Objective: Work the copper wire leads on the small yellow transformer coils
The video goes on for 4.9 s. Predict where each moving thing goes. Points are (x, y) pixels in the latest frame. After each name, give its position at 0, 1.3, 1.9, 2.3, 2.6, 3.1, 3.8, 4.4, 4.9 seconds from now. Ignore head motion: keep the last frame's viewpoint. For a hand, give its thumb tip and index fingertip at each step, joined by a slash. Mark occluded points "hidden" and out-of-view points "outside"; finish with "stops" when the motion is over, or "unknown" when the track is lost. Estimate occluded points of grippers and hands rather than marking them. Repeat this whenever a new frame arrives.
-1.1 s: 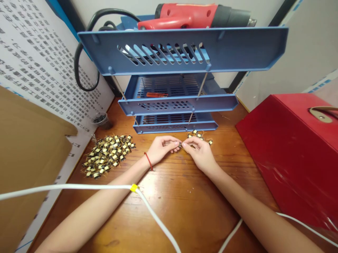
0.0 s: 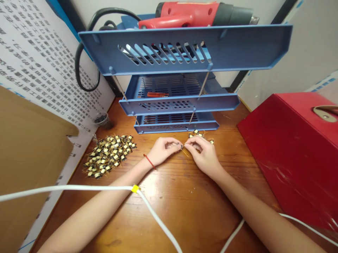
right hand: (187, 144)/(186, 147) (187, 143)/(187, 146) (188, 144)/(187, 148) (187, 144)/(186, 149) (185, 145)/(184, 149) (182, 147)/(184, 142) stops

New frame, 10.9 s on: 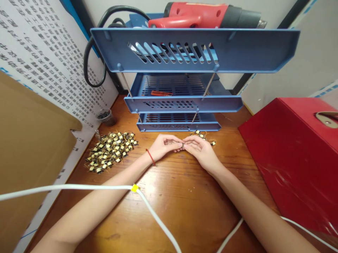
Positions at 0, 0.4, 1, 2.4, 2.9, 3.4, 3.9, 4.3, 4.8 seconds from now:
left hand: (185, 146)/(185, 144) (185, 147)/(185, 145) (185, 148)/(184, 147) (184, 151)/(185, 152) stops
right hand: (183, 146)/(184, 142) (183, 146)/(183, 142) (185, 145)/(185, 144) (184, 144)/(182, 143) (183, 147)/(183, 147) (184, 145)/(185, 147) (185, 143)/(187, 145) (183, 147)/(185, 147) (186, 146)/(187, 148)

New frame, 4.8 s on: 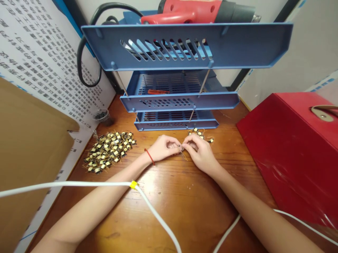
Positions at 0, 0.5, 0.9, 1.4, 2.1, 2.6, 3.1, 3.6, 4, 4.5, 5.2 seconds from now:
small yellow transformer coil with copper leads: (182, 148) (180, 142) (179, 141) (179, 140) (180, 140) (181, 143) stops
left hand: (183, 150)/(182, 152) (182, 142)/(181, 142) (182, 141)/(180, 140) (182, 140)/(180, 140) (183, 140)/(182, 139) (183, 142)/(184, 142) (182, 142)/(183, 143) (183, 147)/(182, 149) (182, 148)/(181, 149) (181, 149)/(180, 149) (184, 146)/(182, 148)
right hand: (184, 144)/(185, 146) (183, 147)/(183, 151) (183, 146)/(183, 150) (182, 147)/(181, 149) (181, 144)/(180, 147) (182, 144)/(183, 148) (184, 143)/(183, 147) (187, 142)/(185, 147) (186, 144)/(183, 148) (190, 139)/(189, 142) (183, 143)/(182, 144)

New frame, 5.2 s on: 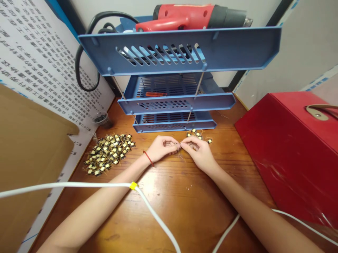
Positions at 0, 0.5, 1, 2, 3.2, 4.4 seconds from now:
left hand: (182, 148)/(180, 149) (181, 148)/(181, 148) (180, 147)/(181, 147) (181, 155)/(181, 154) (183, 157)/(175, 159) (178, 140)/(177, 141)
right hand: (181, 144)/(180, 146) (182, 143)/(182, 146) (184, 143)/(184, 148) (180, 147)/(180, 151) (179, 151)/(180, 153) (178, 146)/(179, 147)

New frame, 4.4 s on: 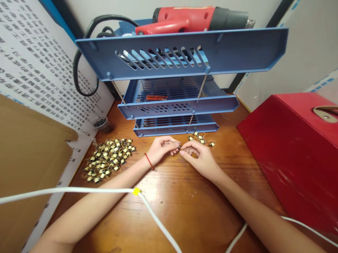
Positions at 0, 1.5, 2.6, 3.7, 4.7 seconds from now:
left hand: (181, 145)/(179, 145) (182, 146)/(182, 144) (182, 149)/(183, 146) (185, 155)/(186, 155) (182, 145)/(182, 143)
right hand: (181, 151)/(182, 151) (184, 149)/(183, 152) (186, 146)/(186, 148) (183, 149)/(183, 151) (184, 148)/(184, 150)

